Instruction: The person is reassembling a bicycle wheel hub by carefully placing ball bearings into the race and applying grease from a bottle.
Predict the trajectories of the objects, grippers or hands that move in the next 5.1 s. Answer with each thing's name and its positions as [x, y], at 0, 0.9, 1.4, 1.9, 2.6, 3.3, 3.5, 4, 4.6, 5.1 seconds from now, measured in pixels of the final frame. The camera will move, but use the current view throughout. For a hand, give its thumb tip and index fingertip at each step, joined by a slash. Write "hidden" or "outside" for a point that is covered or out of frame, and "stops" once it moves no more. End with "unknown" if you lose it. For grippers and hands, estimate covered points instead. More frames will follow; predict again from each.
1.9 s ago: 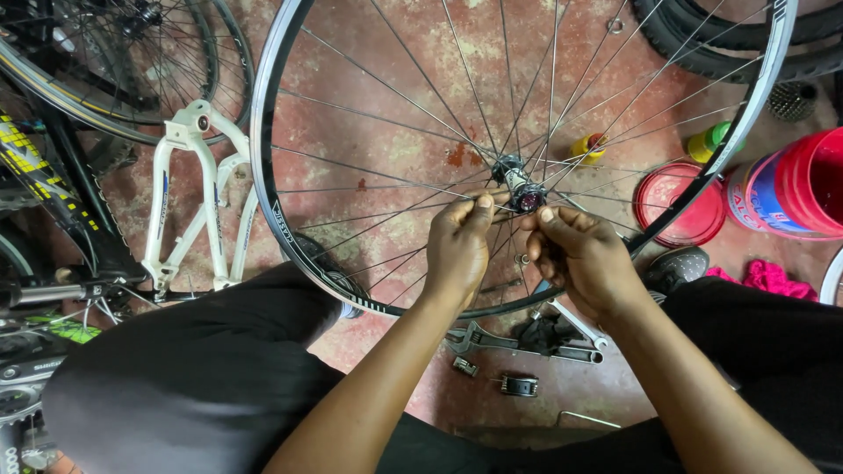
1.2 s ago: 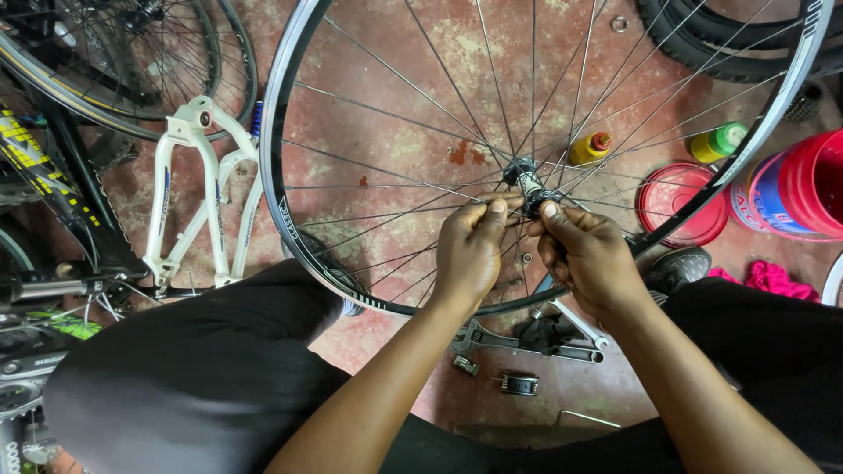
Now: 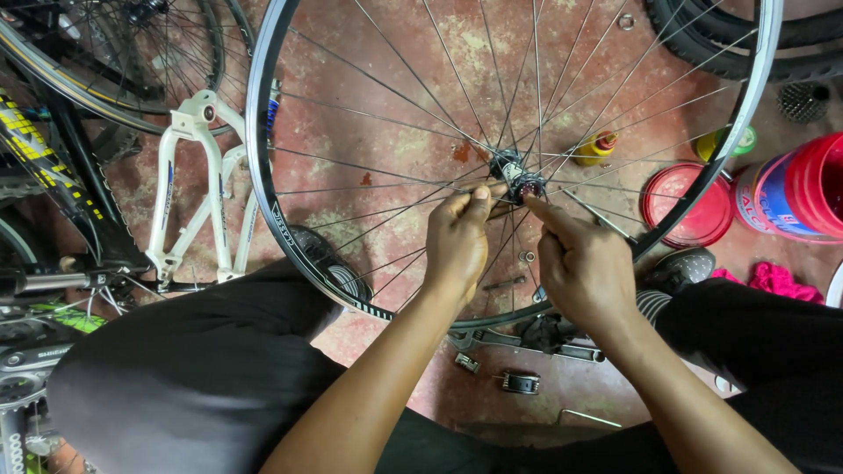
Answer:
left hand: [483, 192]/[505, 191] [485, 192]/[507, 191] [482, 190]/[504, 190] [500, 193]/[523, 194] [477, 189]/[500, 189] [482, 192]/[505, 190] [480, 194]/[503, 193] [480, 196]/[503, 194] [488, 195]/[511, 194] [492, 194]/[512, 204]
right hand: [551, 238]/[529, 205] [571, 212]/[553, 211] [557, 218]/[543, 209] [549, 207]/[536, 223] [535, 247]/[536, 214] [531, 250]/[525, 203] [528, 255]/[521, 208] [538, 245]/[528, 196] [536, 248]/[534, 200] [602, 188]/[576, 153]

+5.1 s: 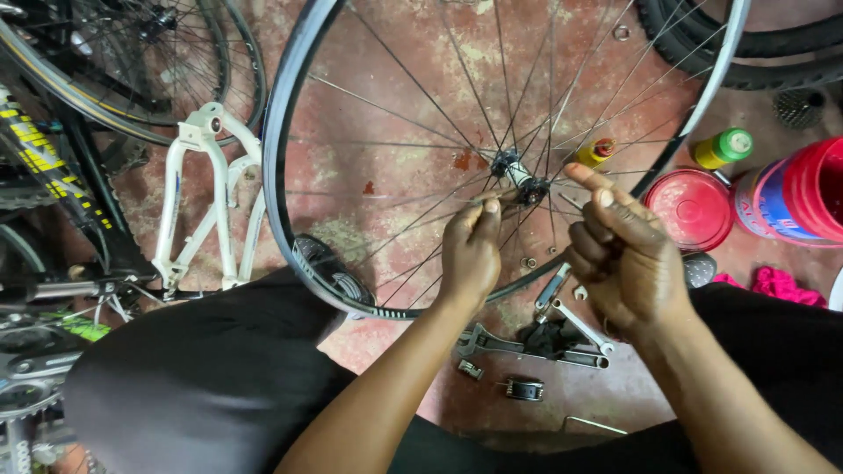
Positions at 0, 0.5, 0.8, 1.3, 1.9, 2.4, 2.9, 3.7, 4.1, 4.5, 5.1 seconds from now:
bicycle wheel with silver-black rim and open hub: [516, 174] [480, 174] [481, 163] [463, 116] [455, 115] [503, 132] [535, 138] [551, 146] [564, 162] [577, 158] [550, 174]
left hand: [493, 202]/[514, 212] [505, 206]/[455, 190] [508, 196]/[457, 181] [485, 143]/[449, 122] [452, 144]/[439, 141] [504, 185]/[497, 158] [517, 185]/[537, 168] [528, 193]/[550, 177] [535, 190]/[555, 189] [301, 111]/[302, 109] [528, 214]/[511, 188]
right hand: [602, 196]/[576, 162] [554, 218]/[537, 196] [554, 226]/[537, 200] [512, 325]/[512, 320] [554, 265]/[552, 255] [576, 245]/[583, 234] [593, 216]/[596, 170] [589, 211]/[594, 178] [566, 203]/[586, 192] [570, 197]/[597, 183] [558, 214]/[578, 188]

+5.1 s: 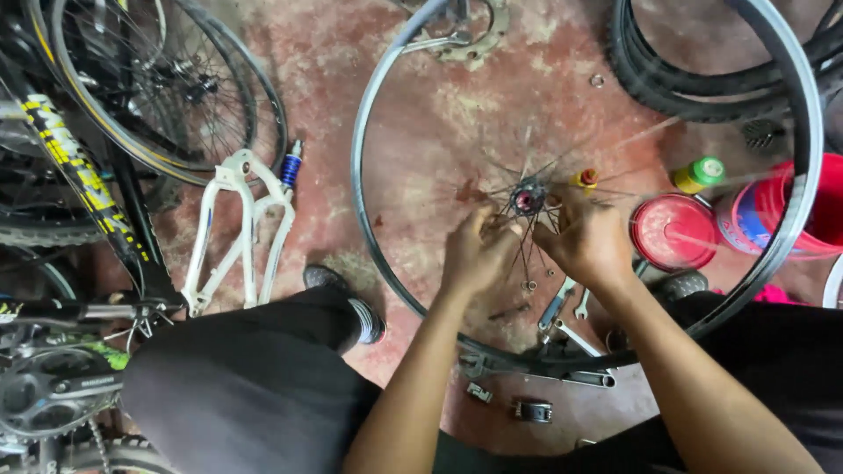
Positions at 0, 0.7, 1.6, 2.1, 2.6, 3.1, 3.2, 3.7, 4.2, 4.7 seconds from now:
bicycle wheel with silver-black rim and open hub: [528, 195] [492, 189] [519, 190] [518, 189] [516, 188] [524, 185] [527, 184] [540, 185] [542, 189] [504, 177]
left hand: [512, 231]/[497, 211] [458, 223]/[485, 214] [482, 217]/[512, 210] [483, 218]/[512, 212] [482, 216]/[512, 212] [487, 218]/[522, 209] [486, 213]/[528, 208] [505, 221]/[540, 207] [507, 221]/[541, 209] [478, 206]/[503, 203]
right hand: [539, 229]/[553, 206] [608, 208]/[591, 207] [556, 241]/[542, 235] [547, 243]/[534, 238] [544, 239]/[531, 246] [552, 227]/[537, 235] [556, 224]/[541, 232] [565, 212]/[547, 226] [564, 224]/[560, 240] [546, 252]/[534, 257]

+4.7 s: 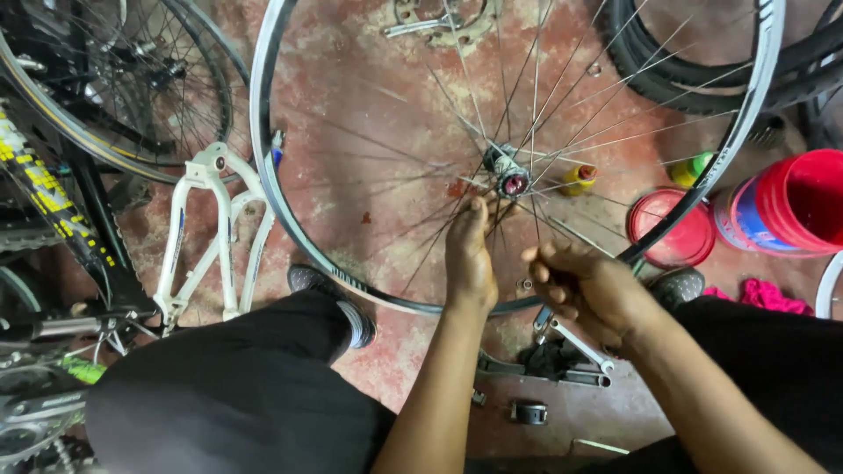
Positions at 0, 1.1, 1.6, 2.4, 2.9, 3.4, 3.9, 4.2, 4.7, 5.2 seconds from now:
bicycle wheel with silver-black rim and open hub: [504, 169] [503, 163] [515, 168] [544, 186] [542, 187] [541, 187] [530, 190] [532, 194] [540, 185] [547, 177]
left hand: [477, 200]/[502, 196] [473, 197]/[489, 192] [484, 200]/[498, 195] [525, 208]/[540, 205] [520, 209]/[534, 208] [516, 207]/[528, 204] [505, 198]/[514, 201] [503, 191]/[511, 198] [499, 189]/[484, 170] [514, 199]/[533, 197]
right hand: [549, 249]/[536, 255] [586, 229]/[567, 210] [560, 225]/[542, 232] [562, 208]/[547, 232] [559, 209]/[551, 240] [558, 208]/[551, 241] [593, 210]/[581, 201] [576, 230]/[562, 211] [580, 217]/[578, 210] [581, 226]/[569, 214]

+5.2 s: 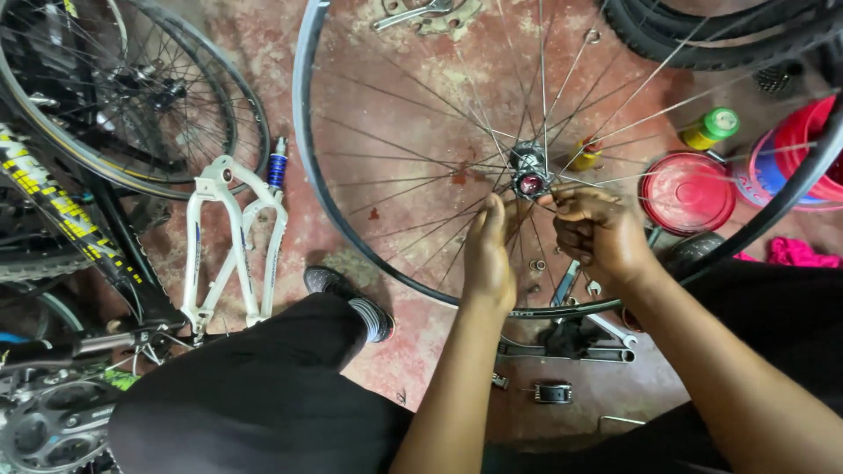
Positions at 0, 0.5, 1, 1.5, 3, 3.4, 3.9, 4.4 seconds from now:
bicycle wheel with silver-black rim and open hub: [528, 167] [466, 150] [467, 147] [479, 148] [500, 159] [505, 161] stops
left hand: [496, 193]/[518, 189] [440, 182]/[455, 172] [441, 181]/[455, 179] [453, 184]/[461, 183] [474, 183]/[488, 182] [480, 188]/[496, 189] stops
right hand: [568, 214]/[555, 202] [566, 224]/[540, 226] [561, 224]/[522, 221] [548, 228]/[530, 238] [536, 236]/[517, 226] [538, 236]/[517, 228] [538, 226]/[518, 218] [536, 226]/[517, 221]

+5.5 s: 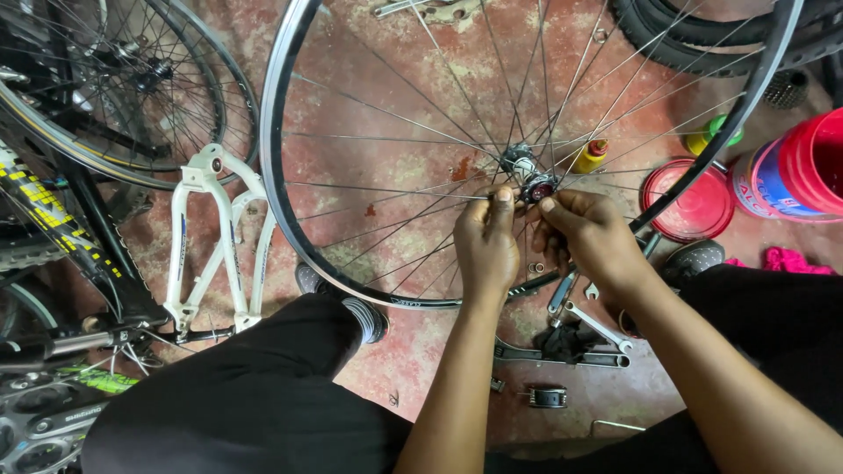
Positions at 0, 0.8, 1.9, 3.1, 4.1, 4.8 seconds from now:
bicycle wheel with silver-black rim and open hub: [526, 171] [526, 172] [522, 183] [502, 170] stops
left hand: [502, 193]/[519, 193] [506, 196]/[521, 196] [497, 194]/[506, 197] [487, 188]/[491, 189] [478, 195]/[483, 188] [475, 196]/[478, 193]
right hand: [548, 203]/[534, 221] [545, 206]/[537, 225] [574, 214]/[554, 205] [575, 241]/[543, 195] [574, 248]/[532, 202] [571, 238]/[537, 228]

